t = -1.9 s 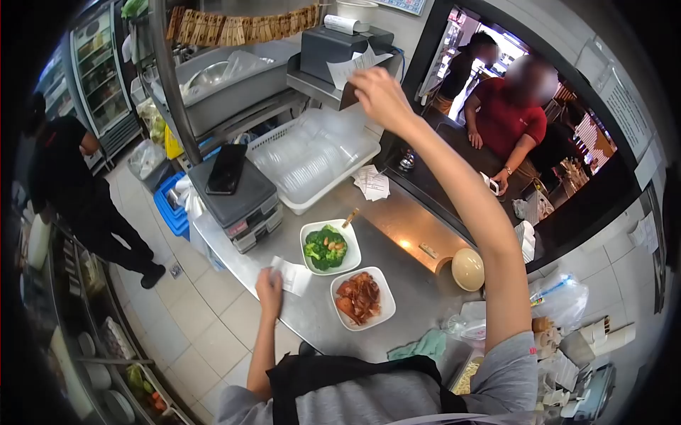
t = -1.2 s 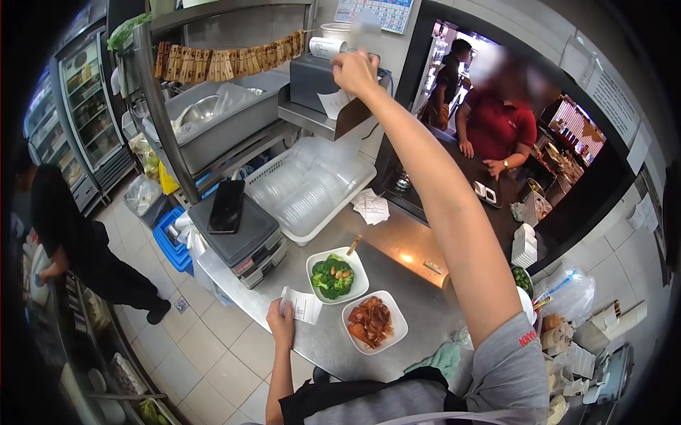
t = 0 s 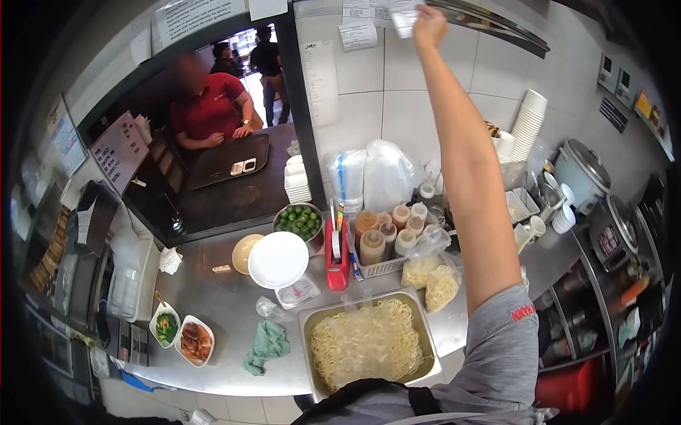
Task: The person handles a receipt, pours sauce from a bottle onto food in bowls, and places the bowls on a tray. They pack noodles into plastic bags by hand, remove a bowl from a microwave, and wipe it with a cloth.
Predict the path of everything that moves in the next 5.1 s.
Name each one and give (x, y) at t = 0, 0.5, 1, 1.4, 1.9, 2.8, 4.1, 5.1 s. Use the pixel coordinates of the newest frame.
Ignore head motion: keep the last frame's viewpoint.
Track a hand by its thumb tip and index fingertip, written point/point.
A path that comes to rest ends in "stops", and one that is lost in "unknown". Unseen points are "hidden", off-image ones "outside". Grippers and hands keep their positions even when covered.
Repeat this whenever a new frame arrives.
white paper receipt: (404, 22) (424, 22) hidden hidden hidden hidden hidden hidden
white paper receipt: (201, 418) outside outside hidden hidden hidden hidden hidden
left hand: (190, 413)/(186, 417) outside outside unknown
right hand: (424, 17)/(418, 7) (426, 17)/(440, 13) (143, 338)/(134, 334) unknown

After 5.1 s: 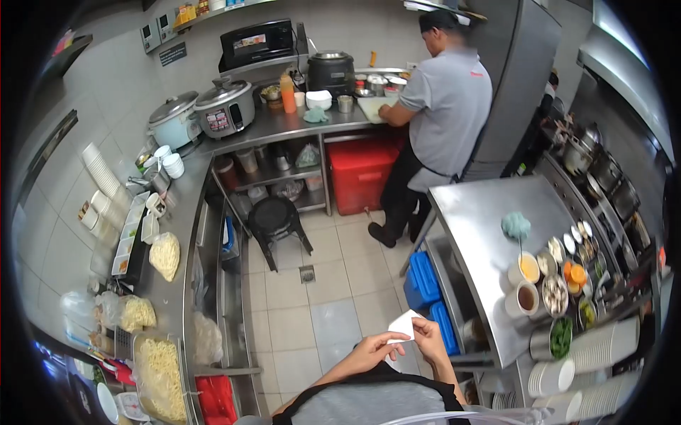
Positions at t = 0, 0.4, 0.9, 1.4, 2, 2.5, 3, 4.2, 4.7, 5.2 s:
white paper receipt: (403, 327) (325, 191) (337, 121) (350, 121) hidden hidden hidden hidden hidden hidden
squeeze bottle of reddish-brown sauce: hidden hidden hidden hidden hidden hidden hidden (103, 313) (95, 308) (86, 373)
large round bowl of fried rice: hidden hidden hidden hidden (233, 91) (233, 91) (233, 91) (233, 91) outside outside
left hand: (392, 345)/(404, 337) (301, 241)/(302, 235) (326, 138)/(330, 137) (289, 147)/(287, 148) (270, 104)/(237, 103) (229, 161)/(202, 171) (144, 344)/(121, 344) outside outside unknown
right hand: (405, 329)/(400, 324) (346, 199)/(333, 194) (343, 127)/(340, 124) (353, 123)/(352, 122) (329, 120)/(333, 111) (204, 244)/(192, 239) (125, 321)/(120, 322) (113, 326)/(109, 301) (96, 317)/(90, 295) (82, 373)/(73, 353)

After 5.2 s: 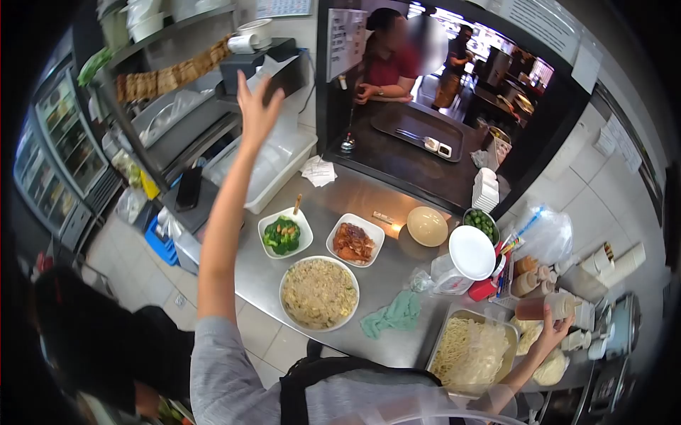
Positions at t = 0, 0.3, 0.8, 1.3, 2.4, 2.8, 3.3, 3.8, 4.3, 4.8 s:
curled white paper receipt: (244, 44) (239, 44) (379, 104) (410, 153) (346, 176) stops
squeeze bottle of reddish-brown sauce: (544, 308) (538, 345) (540, 376) (543, 396) (377, 278) (342, 279) (385, 246) (390, 234) (401, 225) (394, 260)
left hand: (280, 93)/(268, 74) (265, 49)/(243, 44) (391, 136)/(384, 116) (424, 171)/(426, 163) (281, 275)/(284, 267) (267, 280)/(267, 270) (267, 259)/(275, 263) (275, 267)/(281, 277) stops
right hand: (549, 308)/(567, 300) (540, 346)/(560, 343) (541, 377)/(558, 377) (537, 395)/(553, 399) (362, 286)/(359, 272) (338, 293)/(335, 266) (374, 261)/(385, 233) (379, 248)/(386, 221) (376, 226)/(378, 223) (383, 269)/(395, 250)

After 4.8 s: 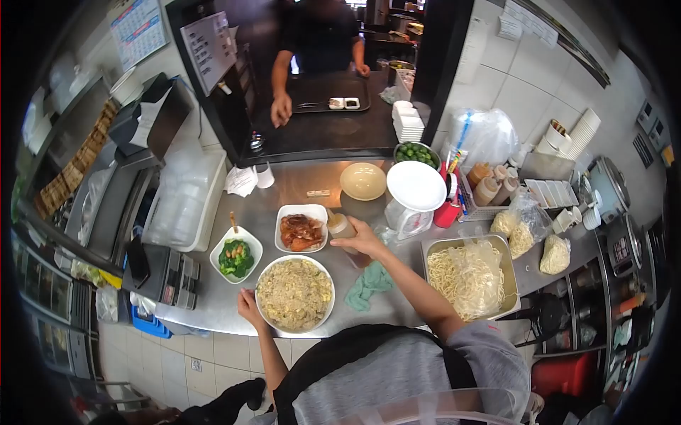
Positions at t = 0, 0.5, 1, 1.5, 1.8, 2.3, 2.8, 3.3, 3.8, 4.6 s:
squeeze bottle of reddish-brown sauce: (342, 229) (528, 182) (507, 193) (519, 197) hidden hidden hidden hidden hidden hidden
squeeze bottle of dark sauce: hidden hidden hidden hidden (519, 196) (541, 163) (385, 206) (337, 219) (343, 205) (343, 229)
right hand: (335, 243)/(339, 220) (518, 174)/(536, 174) (499, 189)/(515, 186) (513, 200)/(531, 194) (510, 195)/(524, 197) (552, 152)/(551, 146) (368, 216)/(378, 184) (324, 231)/(318, 216) (321, 218)/(323, 213) (330, 234)/(342, 215)

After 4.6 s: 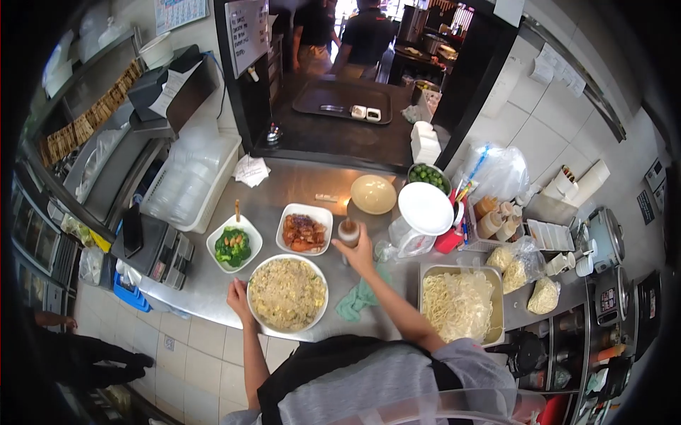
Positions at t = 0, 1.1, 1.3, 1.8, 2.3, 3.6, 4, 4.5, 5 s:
squeeze bottle of dark sauce: (349, 238) (412, 253) (472, 237) (542, 213) (522, 236) hidden hidden hidden hidden
square white bowl of roast meat: (304, 231) (304, 231) (304, 231) (304, 231) (304, 231) (304, 226) (306, 224) (306, 219) (333, 142)
left hand: (236, 280)/(245, 289) (247, 252)/(257, 253) (226, 261)/(242, 258) (225, 278)/(233, 281) (226, 279)/(234, 282) (213, 281)/(217, 283) (225, 281)/(232, 286) stops
right hand: (335, 241)/(350, 224) (402, 259)/(413, 236) (470, 230)/(480, 222) (534, 202)/(552, 207) (513, 233)/(529, 233) (328, 233)/(328, 224) (327, 236)/(329, 226) (327, 231)/(328, 220) (339, 152)/(344, 151)

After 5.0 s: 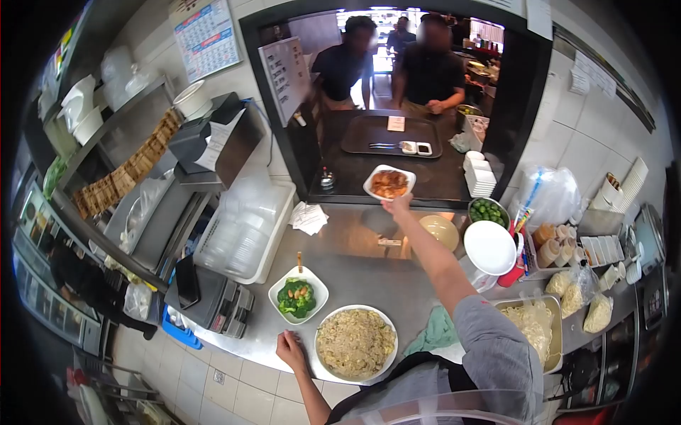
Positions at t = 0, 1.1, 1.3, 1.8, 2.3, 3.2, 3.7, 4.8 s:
square white bowl of roast meat: (389, 184) (411, 168) stops
white bowl of broccoli: (298, 295) (302, 289) (318, 272) (366, 203) (368, 169) stops
large round bowl of fried rice: (355, 343) (355, 343) (355, 343) (355, 343) (355, 343) (355, 343) (355, 341) (389, 288)
left hand: (285, 332)/(293, 336) (290, 309)/(290, 300) (300, 292)/(305, 287) (351, 218)/(353, 212) (365, 212)/(360, 208) (357, 242)/(354, 231) (315, 292)/(335, 301) (343, 293)/(352, 285)
right hand: (396, 194)/(401, 192) (411, 289)/(405, 287) (411, 289)/(406, 287) (410, 289)/(406, 287) (411, 290)/(407, 288) (395, 299)/(390, 301) (389, 325)/(386, 316) (422, 301)/(421, 293)

